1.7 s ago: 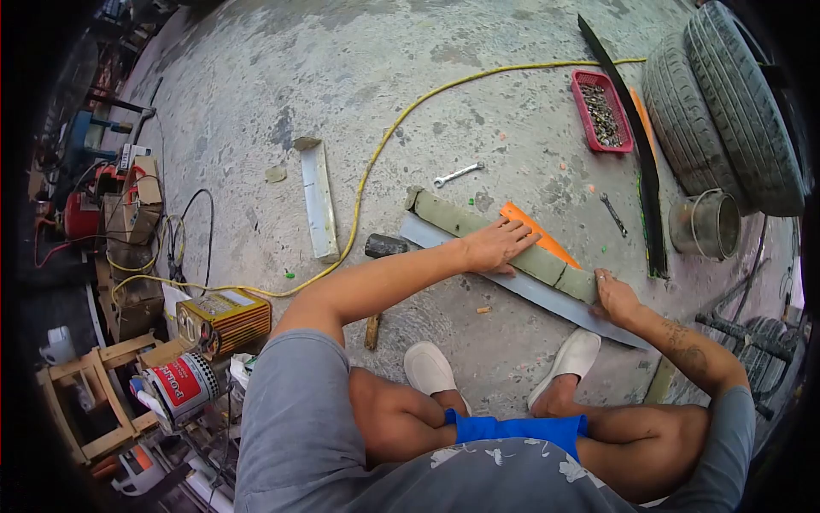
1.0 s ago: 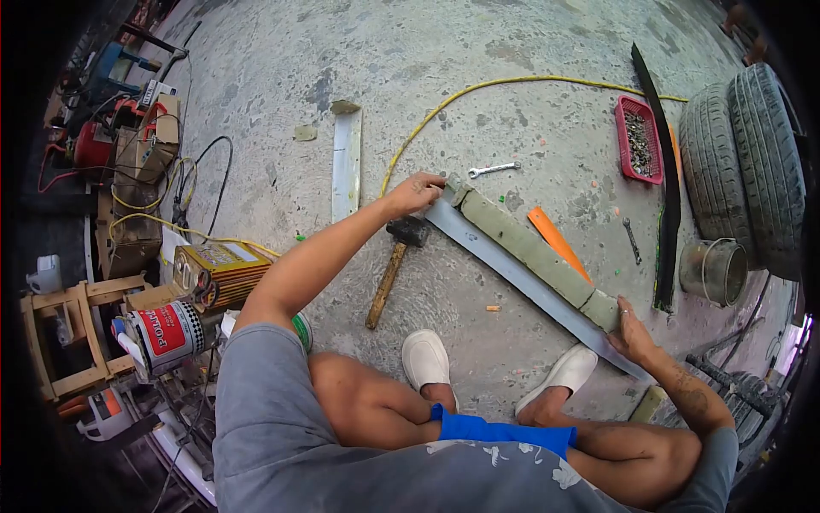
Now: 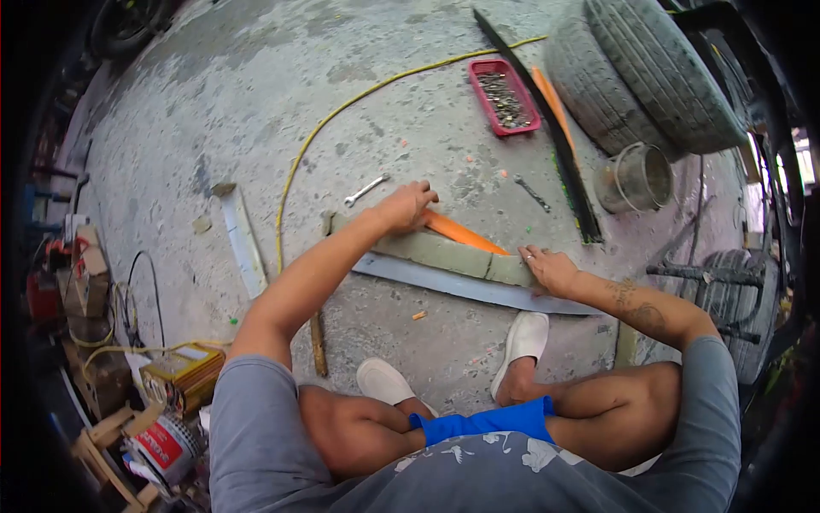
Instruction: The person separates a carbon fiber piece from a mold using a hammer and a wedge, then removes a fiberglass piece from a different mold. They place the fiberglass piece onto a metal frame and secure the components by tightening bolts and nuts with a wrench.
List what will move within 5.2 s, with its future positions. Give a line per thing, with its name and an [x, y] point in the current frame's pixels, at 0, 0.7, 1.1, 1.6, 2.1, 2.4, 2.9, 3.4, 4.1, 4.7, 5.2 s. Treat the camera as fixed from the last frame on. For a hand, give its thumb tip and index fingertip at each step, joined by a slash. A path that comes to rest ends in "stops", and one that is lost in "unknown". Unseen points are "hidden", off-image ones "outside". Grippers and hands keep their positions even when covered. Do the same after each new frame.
long grey-green fiberglass mold: [455, 268] [463, 272] [463, 272] [463, 272] [463, 272] [463, 272] [463, 272] [463, 272] [431, 263] stops
orange plastic wedge strip: [463, 233] [460, 174] [474, 207] stops
pink basket of bolts: [504, 97] [504, 97] [503, 96] [451, 146] [445, 156] stops
small metal bolt: hidden hidden hidden hidden hidden hidden hidden [423, 180] [356, 226] [355, 219] [356, 215]
left hand: [428, 213]/[432, 197] [403, 159]/[401, 163] [395, 186]/[389, 182] [356, 243]/[350, 244] [415, 216]/[413, 216] [384, 238]/[385, 241] [408, 226]/[409, 226] [323, 237]/[318, 233] [309, 236]/[310, 228] [341, 195]/[336, 190] [351, 207]/[347, 204]
right hand: [538, 292]/[523, 244] [555, 200]/[559, 182] [497, 138]/[501, 125] [457, 189]/[460, 181] [441, 138]/[434, 125] [460, 168]/[454, 167] [464, 165]/[465, 167] [424, 179]/[431, 173] [352, 234]/[360, 226] [354, 225]/[356, 220] [354, 225]/[359, 220]

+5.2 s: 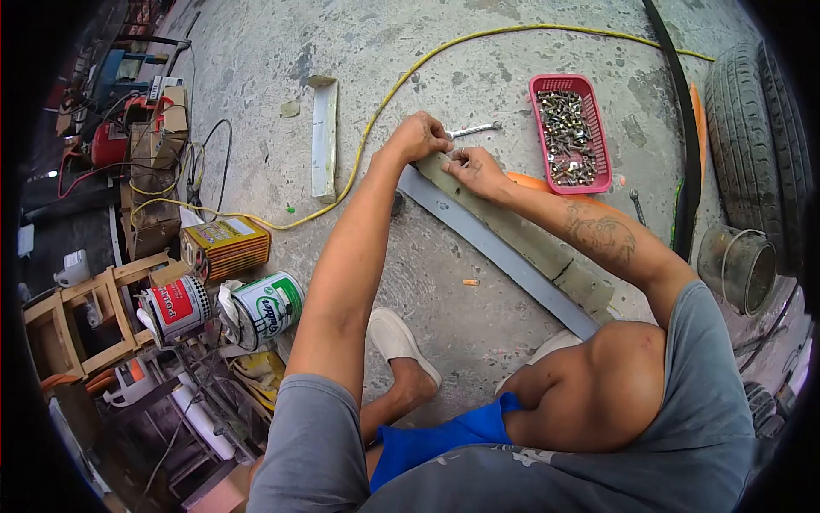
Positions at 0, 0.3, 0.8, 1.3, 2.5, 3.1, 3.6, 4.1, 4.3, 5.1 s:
long grey-green fiberglass mold: [510, 240] [509, 238] [510, 237] [516, 252] [506, 263] [511, 248] [516, 244] stops
small metal nut: hidden hidden hidden hidden hidden [425, 150] [441, 157] [440, 159] [439, 159] hidden
left hand: [447, 144]/[444, 138] [446, 148]/[444, 143] [448, 152]/[435, 148] [448, 132]/[433, 138] [585, 152]/[587, 148] [428, 150]/[426, 143] [439, 155]/[435, 152] [439, 159]/[436, 154] [438, 159]/[434, 153] [438, 166]/[439, 153]

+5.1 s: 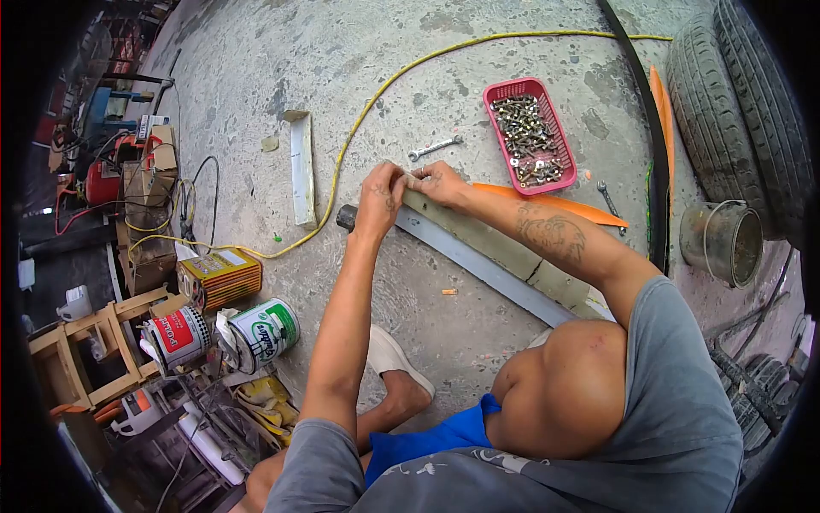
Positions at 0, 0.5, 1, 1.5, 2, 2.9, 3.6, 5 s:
silver combination wrench: [436, 146] [436, 146] [436, 146] [436, 146] [436, 146] [398, 115] [411, 209] [402, 203]
left hand: [403, 185]/[403, 172] [404, 168]/[401, 163] [401, 179]/[394, 172] [402, 168]/[396, 168] [404, 176]/[400, 171] [402, 118]/[397, 112] [409, 190]/[410, 194] [418, 220]/[414, 217]

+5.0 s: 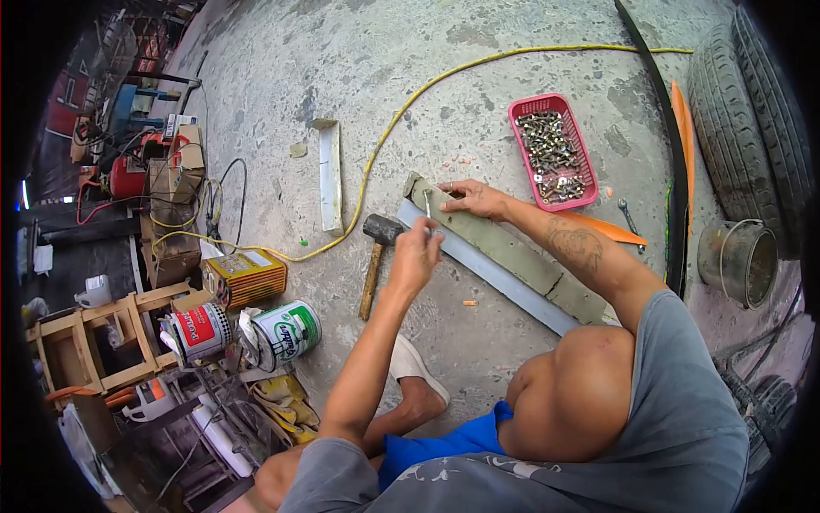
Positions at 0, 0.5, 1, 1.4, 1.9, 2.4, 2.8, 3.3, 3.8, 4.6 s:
silver combination wrench: [428, 215] [405, 212] [424, 216] [419, 212] [408, 181] [436, 213] [413, 168] [426, 215] hidden hidden
left hand: [442, 233]/[439, 230] [407, 213]/[409, 216] [423, 210]/[434, 221] [417, 207]/[425, 221] [397, 158]/[398, 166] [449, 237]/[450, 229] [397, 136]/[401, 145] [426, 244]/[426, 235] [476, 156]/[461, 168] [473, 138]/[469, 158]

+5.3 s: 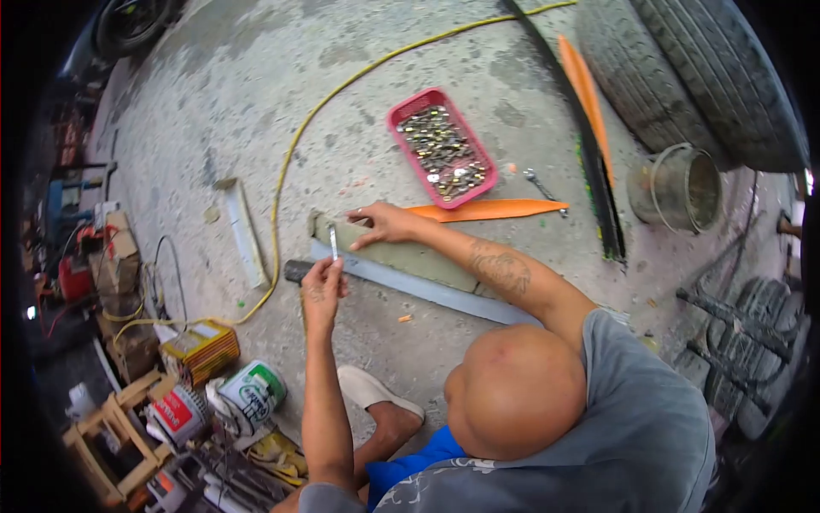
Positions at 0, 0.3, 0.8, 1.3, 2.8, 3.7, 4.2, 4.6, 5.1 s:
silver combination wrench: [334, 249] [334, 247] [334, 247] [334, 247] [335, 250] [334, 248] [309, 212] [336, 231] [323, 254]
silver combination wrench: [545, 190] [545, 189] [547, 188] [559, 150] [348, 197] hidden hidden hidden hidden
left hand: [339, 258]/[340, 258] [340, 257]/[341, 258] [339, 258]/[340, 258] [340, 259]/[341, 256] [341, 257]/[344, 260] [342, 258]/[346, 267] [290, 178]/[295, 195] [372, 226]/[369, 224] [320, 272]/[320, 267]
right hand: [356, 242]/[346, 214] [512, 162]/[520, 154] [544, 162]/[555, 155] [570, 147]/[574, 143] [353, 200]/[350, 199] [321, 217]/[341, 221] [342, 237]/[334, 229] stops

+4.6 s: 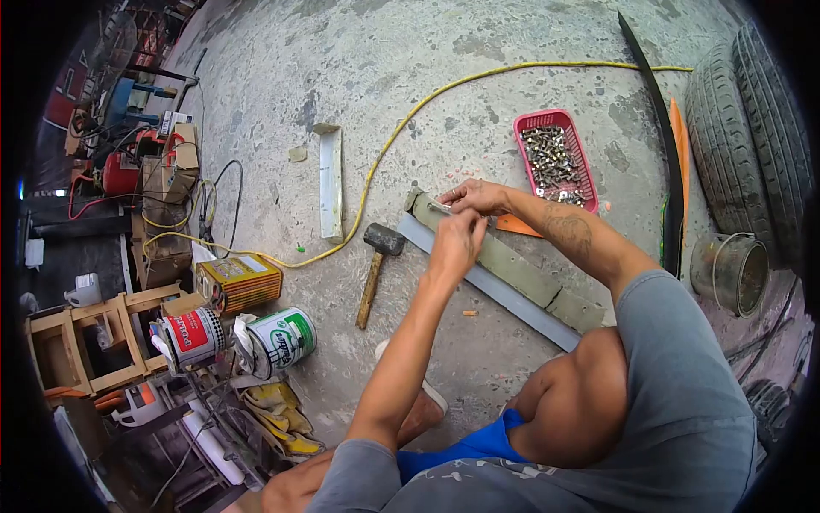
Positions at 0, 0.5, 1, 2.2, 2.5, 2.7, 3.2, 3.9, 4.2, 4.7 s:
silver combination wrench: [447, 210] [418, 228] hidden [435, 188] [438, 215] [429, 235] [455, 269] [437, 240] [447, 232] [417, 200]
left hand: [484, 217]/[479, 214] [410, 244]/[409, 239] [470, 152]/[458, 163] [452, 158]/[444, 142] [482, 217]/[474, 207] [451, 261]/[443, 255] [445, 236]/[441, 243] [431, 216]/[439, 226] [437, 210]/[451, 222] [418, 203]/[403, 199]

